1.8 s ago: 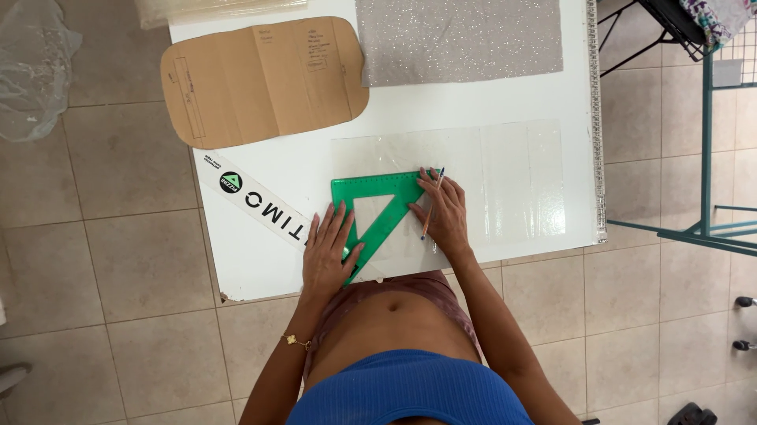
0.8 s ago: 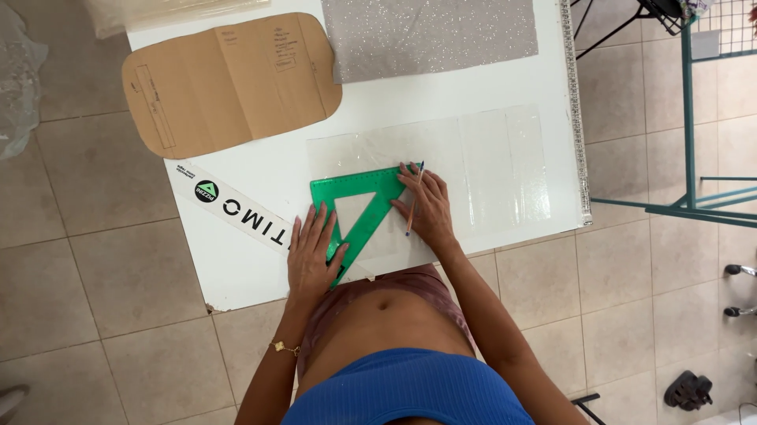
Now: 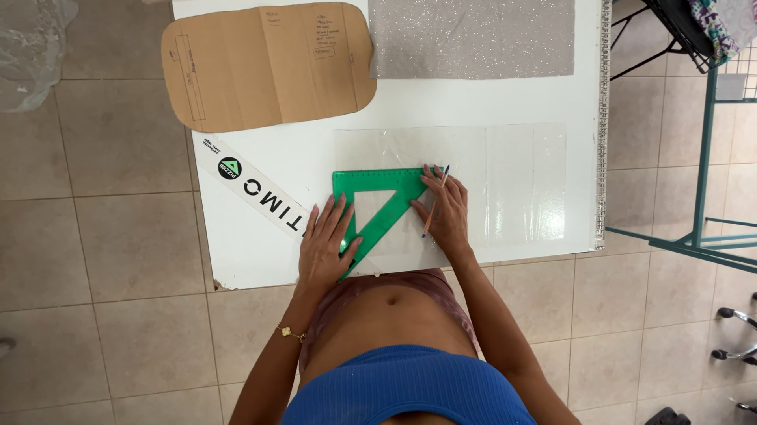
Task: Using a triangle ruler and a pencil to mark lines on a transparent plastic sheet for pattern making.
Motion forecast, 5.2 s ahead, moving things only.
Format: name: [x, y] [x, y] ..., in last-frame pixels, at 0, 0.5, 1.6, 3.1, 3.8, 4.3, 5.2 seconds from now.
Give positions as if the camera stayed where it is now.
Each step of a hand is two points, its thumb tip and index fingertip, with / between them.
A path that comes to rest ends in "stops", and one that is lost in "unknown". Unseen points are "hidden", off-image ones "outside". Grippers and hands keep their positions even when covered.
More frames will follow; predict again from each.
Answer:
green triangle ruler: [371, 205] [371, 207] [373, 205] [373, 175] stops
orange pencil with blue ends: [435, 202] [451, 167] [420, 157] [424, 185] [427, 184] [443, 126] [420, 120]
left hand: [364, 235]/[355, 205] [363, 237]/[355, 206] [365, 236]/[356, 205] [365, 204]/[354, 172] stops
right hand: [410, 198]/[421, 176] [433, 157]/[416, 154] [399, 150]/[397, 166] [392, 185]/[417, 160] [391, 186]/[420, 160] [416, 117]/[404, 118] [397, 116]/[396, 130]

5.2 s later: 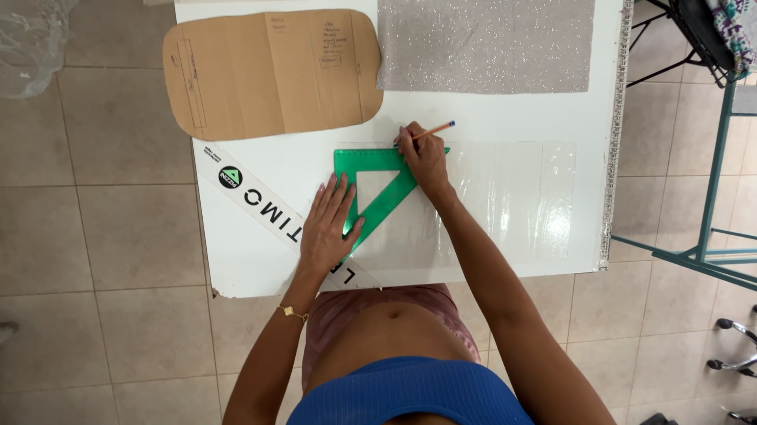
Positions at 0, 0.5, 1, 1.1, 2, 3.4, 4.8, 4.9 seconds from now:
green triangle ruler: [374, 187] [374, 191] [374, 259] [378, 269] [376, 295] [375, 293] [365, 211] [365, 211]
orange pencil with blue ends: [425, 133] [446, 166] [430, 249] [430, 264] [431, 293] [429, 243] [478, 225] [458, 194]
left hand: [364, 216]/[356, 186] [364, 218]/[361, 187] [366, 291]/[367, 262] [370, 303]/[372, 275] [359, 310]/[357, 285] [357, 305]/[355, 283] [381, 217]/[385, 192] [380, 218]/[383, 192]
right hand: [402, 128]/[400, 142] [453, 150]/[434, 136] [405, 245]/[416, 217] [405, 258]/[415, 232] [406, 288]/[416, 264] [405, 240]/[401, 248] [469, 212]/[455, 212] [447, 181]/[436, 183]

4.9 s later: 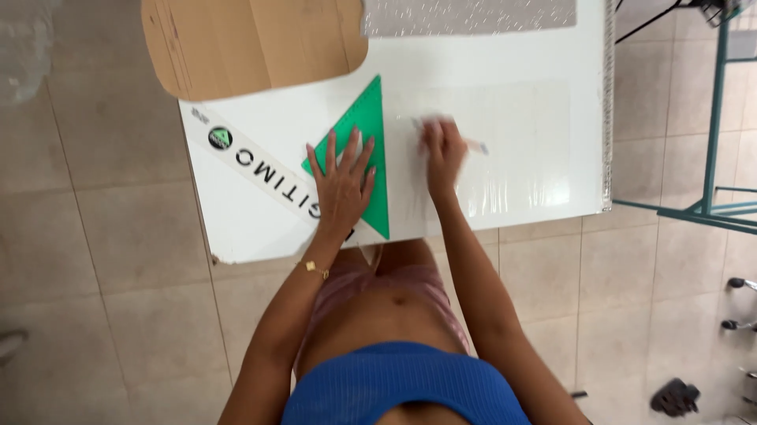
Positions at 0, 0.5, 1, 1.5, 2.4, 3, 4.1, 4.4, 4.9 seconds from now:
green triangle ruler: [358, 159] [360, 157] [361, 158] [362, 157] [361, 156] [361, 156] [361, 156] [361, 156] [342, 170]
orange pencil with blue ends: [452, 136] [416, 101] [412, 103] [411, 105] [412, 165] [418, 225] [416, 137] [412, 96] [415, 91]
left hand: [374, 167]/[375, 138] [376, 164]/[376, 136] [376, 163]/[378, 136] [377, 163]/[379, 136] [377, 163]/[378, 135] [377, 162]/[379, 135] [377, 163]/[379, 136] [377, 163]/[378, 137] [357, 175]/[357, 147]
right hand: [439, 122]/[428, 128] [403, 88]/[393, 96] [400, 92]/[389, 95] [398, 93]/[388, 94] [398, 152]/[391, 155] [402, 211]/[395, 213] [397, 130]/[393, 140] [397, 86]/[392, 97] [408, 82]/[401, 65]

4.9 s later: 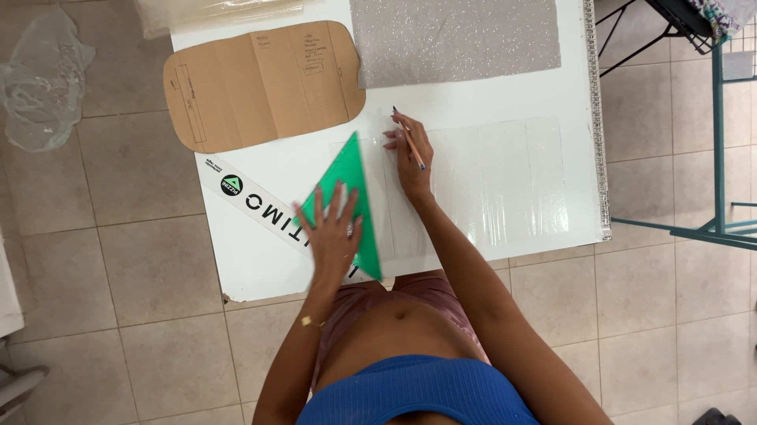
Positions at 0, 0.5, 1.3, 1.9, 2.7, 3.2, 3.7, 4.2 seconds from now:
green triangle ruler: [344, 210] [297, 224] [304, 225] stops
orange pencil with blue ends: [408, 138] [417, 138] [529, 191] stops
left hand: [359, 215]/[357, 189] [312, 228]/[308, 204] [335, 237]/[326, 213] [572, 309]/[595, 303] [429, 230]/[405, 210] [428, 241]/[401, 215] [426, 236]/[396, 212] [427, 237]/[394, 212]
right hand: [402, 130]/[394, 115] [405, 127]/[402, 116] [521, 207]/[535, 214] [578, 362]/[577, 346] [566, 315]/[562, 306] [500, 228]/[491, 210] stops

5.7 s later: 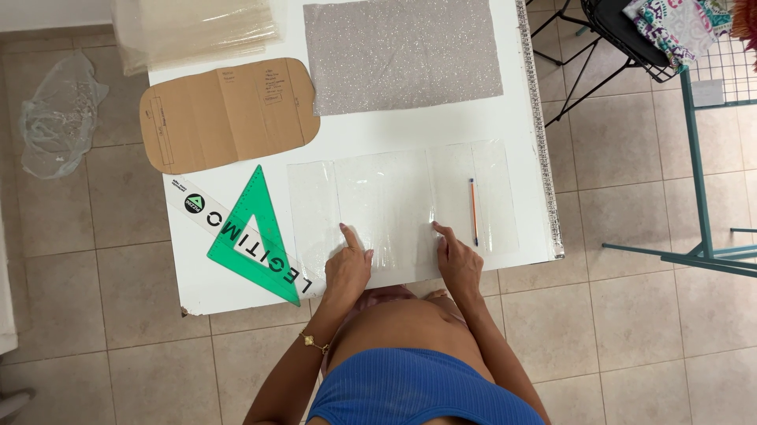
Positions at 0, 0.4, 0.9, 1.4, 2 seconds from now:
left hand: [371, 252]/[342, 227] [371, 252]/[342, 227] [371, 251]/[342, 227] [371, 250]/[342, 227] [344, 237]/[307, 220]
right hand: [445, 241]/[435, 227] [444, 241]/[435, 228] [445, 241]/[436, 228] [449, 238]/[443, 225] [456, 234]/[456, 222]

